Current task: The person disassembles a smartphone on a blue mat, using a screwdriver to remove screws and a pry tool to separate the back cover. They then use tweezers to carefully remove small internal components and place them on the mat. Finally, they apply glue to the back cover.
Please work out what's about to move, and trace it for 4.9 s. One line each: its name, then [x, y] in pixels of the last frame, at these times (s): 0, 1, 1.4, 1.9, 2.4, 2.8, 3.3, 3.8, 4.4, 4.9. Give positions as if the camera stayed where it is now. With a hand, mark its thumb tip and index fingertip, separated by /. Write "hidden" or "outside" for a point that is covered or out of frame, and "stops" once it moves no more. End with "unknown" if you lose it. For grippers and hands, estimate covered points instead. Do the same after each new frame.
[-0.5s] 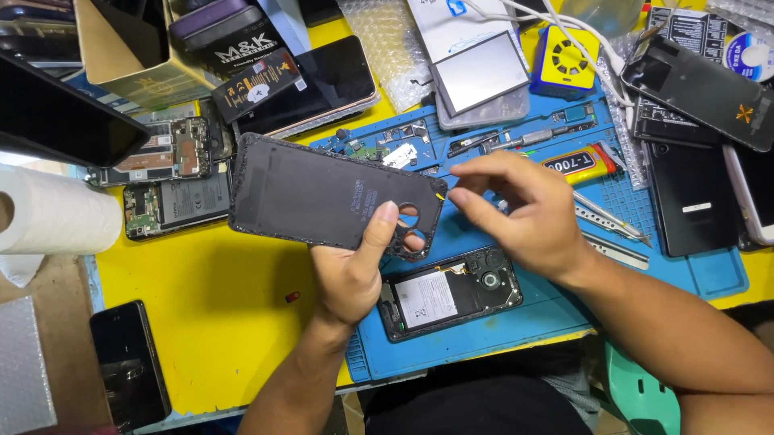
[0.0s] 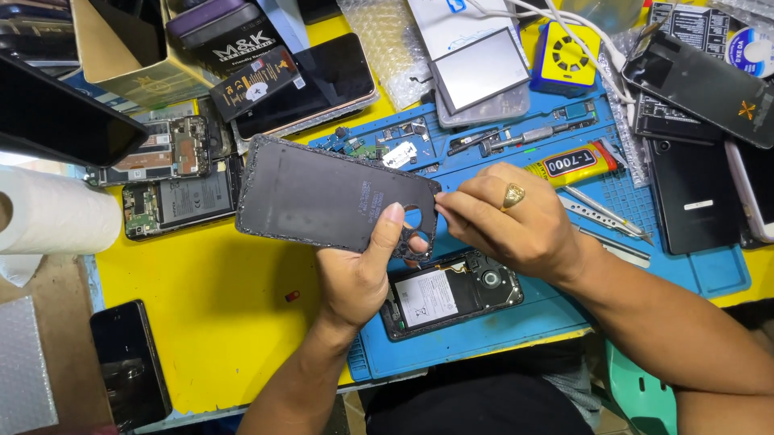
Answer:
black phone back cover: [339, 197] [339, 213] [342, 214] [370, 158] [380, 176] [374, 189] stops
opened smartphone with white battery: [451, 294] [451, 294] [451, 294] [451, 294] [451, 294] [451, 294] [451, 288] [459, 294] [439, 281] [436, 313]
yellow T-7000 glue tube: [572, 164] [572, 164] [572, 164] [572, 164] [561, 179] [526, 217] [581, 179] stops
left hand: [398, 203]/[423, 237] [404, 212]/[424, 233] [406, 215]/[426, 241] [351, 187]/[336, 159] [372, 180]/[362, 161] [442, 237]/[445, 212] [439, 298]/[402, 266] [441, 310]/[408, 278] [419, 297]/[425, 290] [459, 346]/[467, 321]
right hand: [447, 201]/[441, 202] [447, 192]/[445, 197] [453, 190]/[455, 193] [660, 22]/[672, 67] [555, 200]/[557, 156] [518, 235]/[526, 200] [573, 197]/[594, 172] [556, 295]/[563, 289] [551, 293]/[584, 303] [501, 365]/[486, 348]

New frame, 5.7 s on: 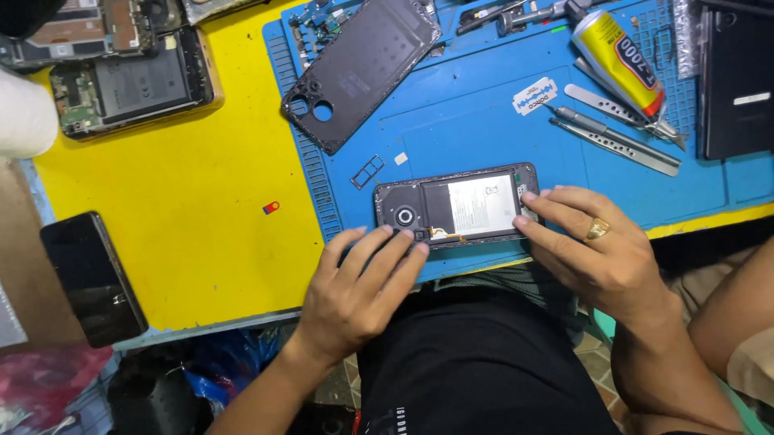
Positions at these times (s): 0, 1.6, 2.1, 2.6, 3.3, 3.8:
yellow T-7000 glue tube: [620, 65] [682, 108] [635, 136] [610, 183] [476, 254] [472, 244]
right hand: [528, 238]/[520, 219] [740, 105]/[707, 81] [589, 143]/[620, 130] [555, 184]/[564, 156] [432, 282]/[432, 238] [433, 271]/[434, 236]

